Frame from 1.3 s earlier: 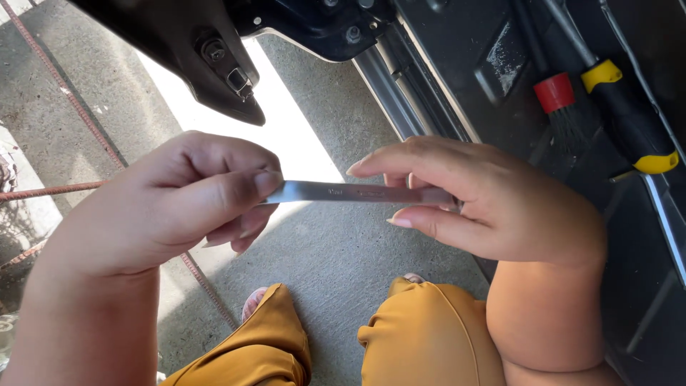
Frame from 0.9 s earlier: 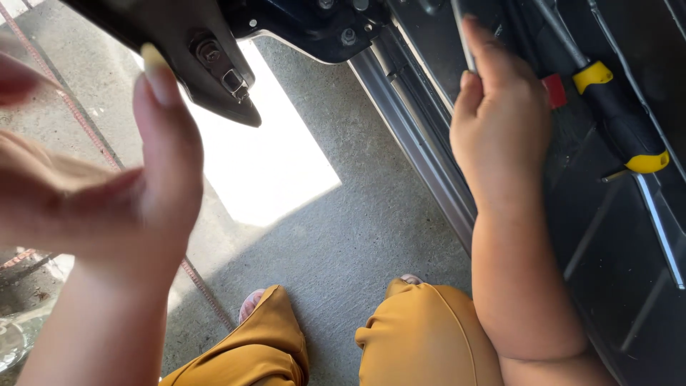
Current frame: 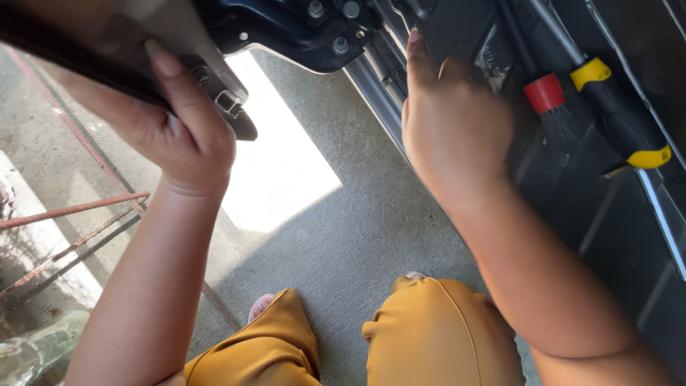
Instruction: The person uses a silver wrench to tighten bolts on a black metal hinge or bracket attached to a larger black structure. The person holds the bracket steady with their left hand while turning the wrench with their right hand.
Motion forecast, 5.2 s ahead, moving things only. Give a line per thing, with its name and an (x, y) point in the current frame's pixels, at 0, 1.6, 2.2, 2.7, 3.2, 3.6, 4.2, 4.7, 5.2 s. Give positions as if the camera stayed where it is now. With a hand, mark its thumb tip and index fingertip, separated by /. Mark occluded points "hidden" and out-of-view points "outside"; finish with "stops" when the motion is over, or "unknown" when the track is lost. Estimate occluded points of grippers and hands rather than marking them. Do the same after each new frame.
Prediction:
silver offset ring wrench: (413, 38) (420, 59) (426, 53) (430, 45) (430, 39) (429, 39) (419, 41) (453, 27) (447, 27)
dark metal vehicle door: (134, 45) (136, 46) (148, 51) stops
left hand: (179, 61)/(91, 41) (162, 88)/(56, 87) (469, 131)/(487, 71) (452, 93)/(465, 75) (456, 90)/(460, 78) (456, 89)/(459, 77) (431, 138)/(443, 57) (438, 156)/(475, 59) (436, 145)/(469, 52)
right hand: (423, 88)/(416, 39) (434, 93)/(444, 60) (439, 111)/(444, 112) (454, 106)/(454, 107) (457, 107)/(458, 106) (458, 107)/(458, 107) (430, 100)/(437, 89) (472, 55)/(469, 50) (478, 54)/(479, 51)

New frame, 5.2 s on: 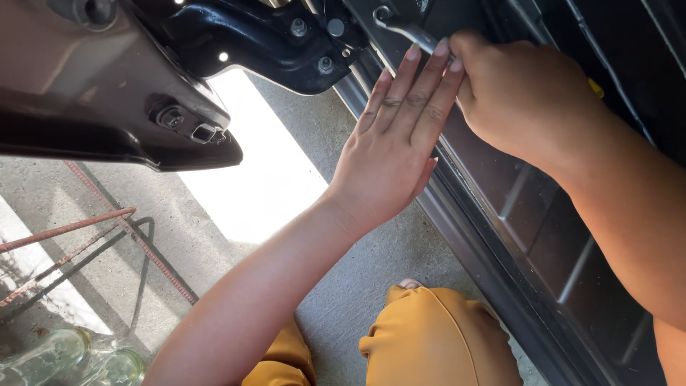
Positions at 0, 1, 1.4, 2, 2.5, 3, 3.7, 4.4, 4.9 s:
silver offset ring wrench: (431, 45) (428, 37) (429, 49) (430, 41) (429, 46) (456, 65) outside (271, 125) (266, 99)
dark metal vehicle door: (102, 86) (102, 86) (102, 86) (102, 86) (102, 86) (102, 86) (91, 58) (132, 69) (140, 76)
left hand: (423, 163)/(453, 74) (401, 141)/(436, 58) (397, 141)/(431, 62) (372, 113)/(394, 24) (358, 97)/(397, 29) outside (122, 81)/outside (258, 140)/outside (215, 97)/(10, 23)
right hand: (462, 74)/(463, 68) (449, 57)/(475, 68) (439, 73)/(467, 72) (438, 53)/(479, 77) (434, 55)/(478, 75) (454, 75)/(455, 91) outside (270, 133)/(279, 137) (258, 109)/(271, 106)

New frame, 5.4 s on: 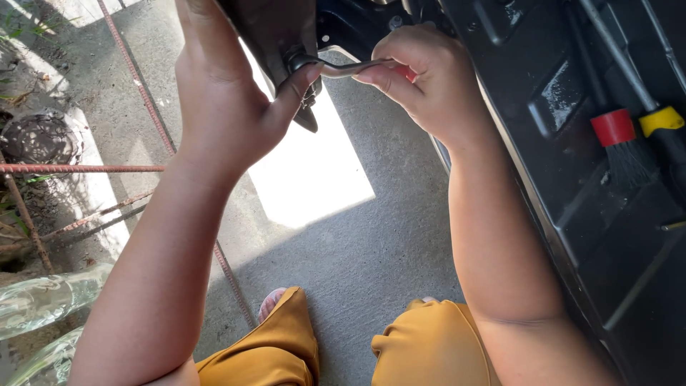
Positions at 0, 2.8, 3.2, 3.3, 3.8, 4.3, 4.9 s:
silver offset ring wrench: (367, 66) hidden (431, 49) (403, 79) (374, 89) (374, 88) (378, 79)
dark metal vehicle door: (277, 32) (278, 27) (288, 36) (288, 38) (281, 40) (285, 48) (282, 53)
left hand: (317, 64)/outside (323, 58)/outside (351, 119)/outside (341, 118)/outside (332, 98)/(226, 17) (316, 105)/(226, 27) (315, 106)/(223, 33)

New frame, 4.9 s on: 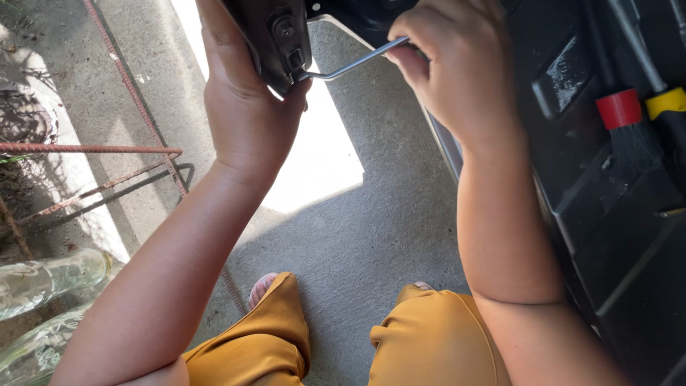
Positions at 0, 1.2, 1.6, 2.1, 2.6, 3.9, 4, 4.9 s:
silver offset ring wrench: (373, 55) hidden (298, 101) (266, 132) (255, 189) (370, 46) (371, 45) (250, 141)
dark metal vehicle door: (268, 24) (282, 26) (285, 6) (271, 12) (261, 20) (272, 30) stops
left hand: (305, 85)/outside (306, 66)/outside (277, 43)/outside (332, 133)/(226, 12) (326, 121)/(220, 15) (324, 72)/(215, 17) (323, 74)/(213, 14) (303, 70)/outside

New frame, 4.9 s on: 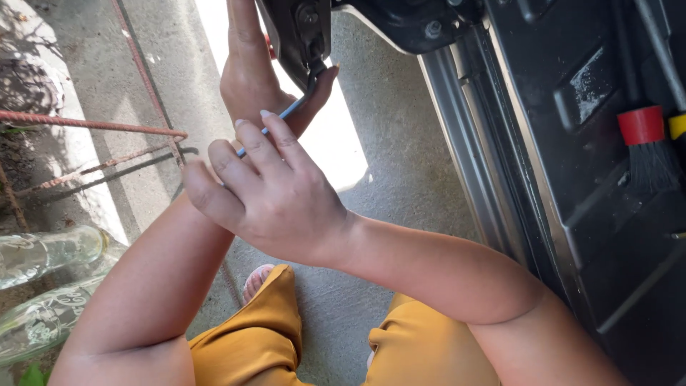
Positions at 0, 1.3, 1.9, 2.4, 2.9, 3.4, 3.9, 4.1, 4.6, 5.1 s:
silver offset ring wrench: (268, 129) (406, 45) (402, 39) (398, 39) (405, 36) (411, 33) (355, 55) (283, 88) (251, 129) (392, 75)
dark metal vehicle door: (296, 21) (301, 31) (304, 26) (302, 24) (308, 28) (305, 18) (300, 40) (295, 37) (283, 28) (301, 39)
left hand: (324, 62)/outside (347, 95)/(249, 3) (346, 79)/outside (345, 83)/outside (337, 69)/outside (334, 75)/outside (323, 71)/(245, 5) (298, 70)/(240, 8) (347, 75)/(239, 8) (345, 121)/(247, 23)
right hand: (211, 175)/(200, 169) outside/(489, 12) outside/(462, 12) outside/(470, 1) unknown

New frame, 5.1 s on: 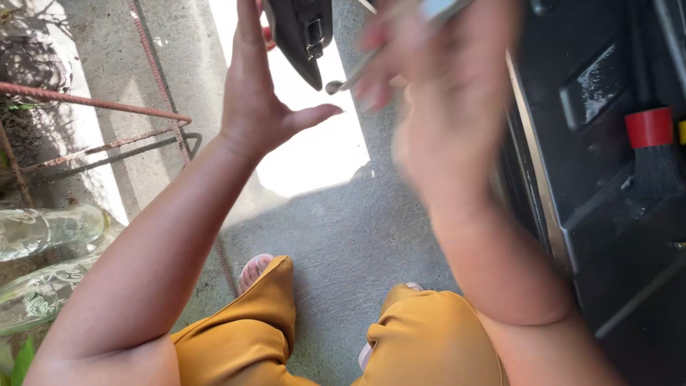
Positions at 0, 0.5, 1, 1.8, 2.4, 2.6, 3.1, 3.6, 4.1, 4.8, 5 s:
silver offset ring wrench: (381, 51) (399, 37) (391, 36) (251, 124) (404, 52) (436, 19) (399, 31) (360, 25) (267, 96) (206, 113) (396, 41)
dark metal vehicle door: (299, 19) (296, 22) (297, 21) (299, 20) (307, 16) (309, 1) outside outside outside outside outside
left hand: (343, 109)/outside (332, 75)/outside (327, 70)/outside (338, 122)/(260, 16) (349, 121)/outside (348, 89)/outside (332, 58)/outside (336, 51)/outside (338, 45)/outside (333, 77)/outside (344, 116)/outside
right hand: (415, 29)/(402, 55) outside/(457, 4) outside/(455, 1) (204, 158)/(195, 161) (481, 1)/(470, 24) outside outside/(464, 3) (378, 31)/(378, 8) (201, 133)/(197, 147) (151, 119)/(158, 102) outside

